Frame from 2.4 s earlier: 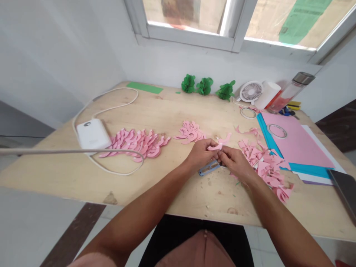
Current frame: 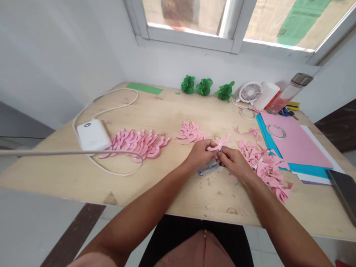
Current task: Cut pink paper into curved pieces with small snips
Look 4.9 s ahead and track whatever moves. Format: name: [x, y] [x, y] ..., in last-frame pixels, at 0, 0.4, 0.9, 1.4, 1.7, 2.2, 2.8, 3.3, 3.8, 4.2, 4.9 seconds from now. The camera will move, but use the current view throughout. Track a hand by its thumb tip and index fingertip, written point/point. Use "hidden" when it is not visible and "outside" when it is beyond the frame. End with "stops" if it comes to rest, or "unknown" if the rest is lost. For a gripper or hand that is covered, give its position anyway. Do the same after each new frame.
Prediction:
right hand: [219, 155]/[218, 161] [219, 156]/[218, 161] [219, 156]/[216, 161] [219, 155]/[216, 161] [219, 156]/[217, 161] [219, 156]/[218, 161] [219, 154]/[220, 161] [219, 153]/[219, 159] [221, 151]/[219, 157] [221, 150]/[219, 154] [221, 150]/[219, 154]

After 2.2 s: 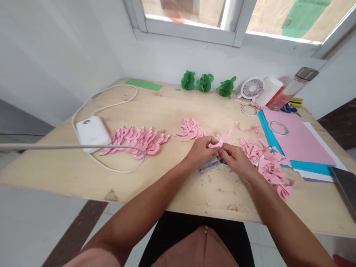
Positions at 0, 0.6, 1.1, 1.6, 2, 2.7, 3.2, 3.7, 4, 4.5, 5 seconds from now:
right hand: [220, 153]/[219, 158] [220, 152]/[221, 158] [220, 150]/[220, 157] [222, 148]/[220, 154] [222, 147]/[220, 151] stops

